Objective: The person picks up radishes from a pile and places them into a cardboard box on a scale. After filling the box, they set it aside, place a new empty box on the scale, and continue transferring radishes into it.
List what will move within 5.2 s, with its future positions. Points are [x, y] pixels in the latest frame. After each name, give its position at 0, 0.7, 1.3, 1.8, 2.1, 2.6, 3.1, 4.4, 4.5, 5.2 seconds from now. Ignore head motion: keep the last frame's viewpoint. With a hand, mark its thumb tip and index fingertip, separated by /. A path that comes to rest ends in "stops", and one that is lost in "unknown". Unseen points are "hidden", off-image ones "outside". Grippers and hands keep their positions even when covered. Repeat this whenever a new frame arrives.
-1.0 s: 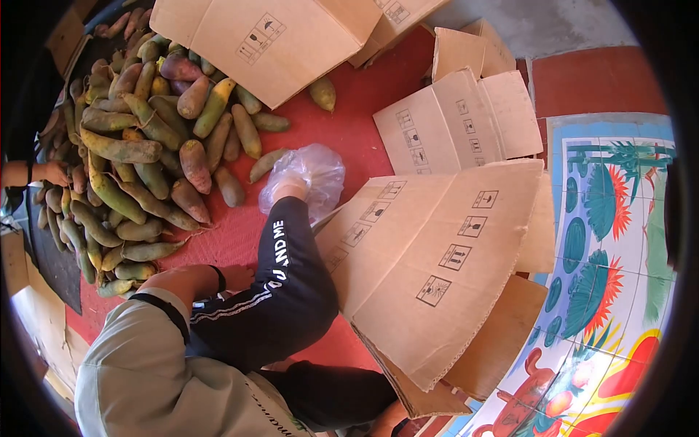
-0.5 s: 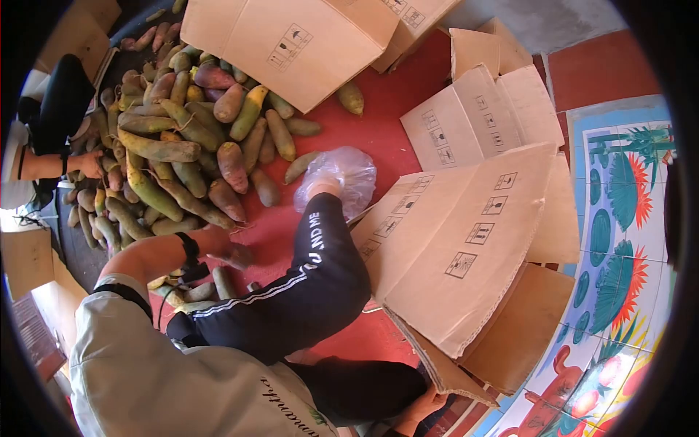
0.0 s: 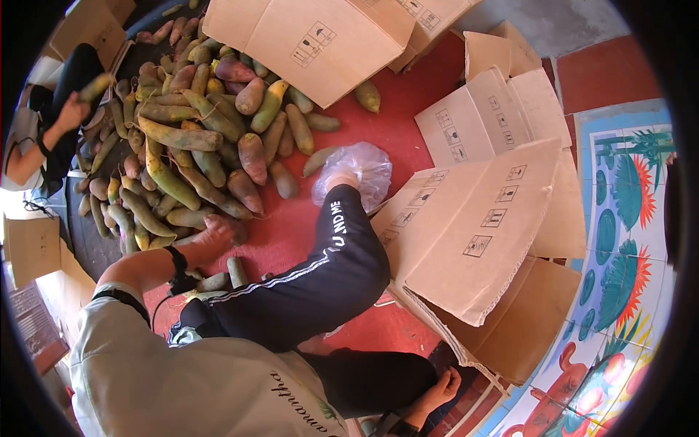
short green radish: hidden hidden [232, 221] [251, 178] [233, 178] [213, 201] [238, 184] [535, 317] [520, 301] [454, 297]
left hand: [221, 246]/[227, 240] [228, 279]/[226, 269] [217, 234]/[217, 211] [232, 188]/[219, 170] [222, 186]/[208, 168] [208, 204]/[199, 184] [224, 188]/[214, 168] [535, 304]/[549, 277] [515, 297]/[532, 270] [470, 285]/[478, 273]
right hand: [449, 373]/[450, 368] [448, 371]/[448, 367] [451, 364]/[454, 360] [452, 366]/[458, 362] [452, 366]/[457, 362] [451, 363]/[457, 359] [467, 376]/[484, 375] [473, 382]/[491, 391] [473, 382]/[490, 391] [467, 382]/[487, 393]

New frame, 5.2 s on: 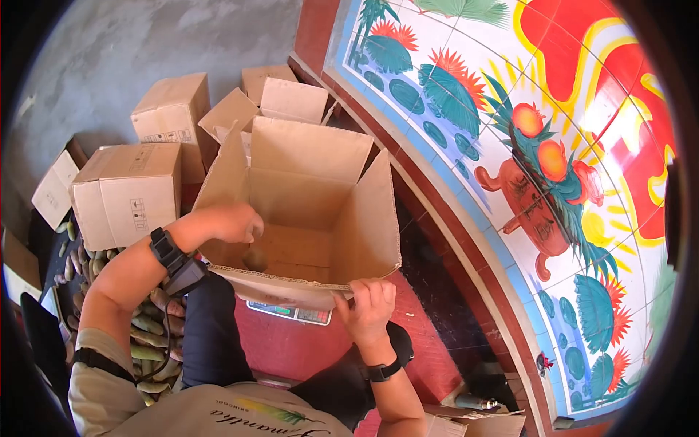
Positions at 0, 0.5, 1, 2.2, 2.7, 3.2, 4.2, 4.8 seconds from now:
long yellow-green radish: [111, 315] [111, 315] [111, 315] [111, 315] [123, 327] [126, 341] [231, 212] hidden
left hand: [250, 244]/[256, 234] [210, 195]/[204, 160] [191, 212]/[207, 204] [118, 331]/[108, 313] [116, 339]/[110, 328] [130, 359]/[119, 355] [211, 213]/[196, 197] [259, 239]/[263, 233]
right hand: [340, 294]/[352, 284] [337, 289]/[350, 278] [364, 288]/[388, 268] [392, 288]/[404, 280] [399, 291]/[405, 282] [390, 288]/[396, 281] [366, 301]/[397, 275] [358, 293]/[370, 274]

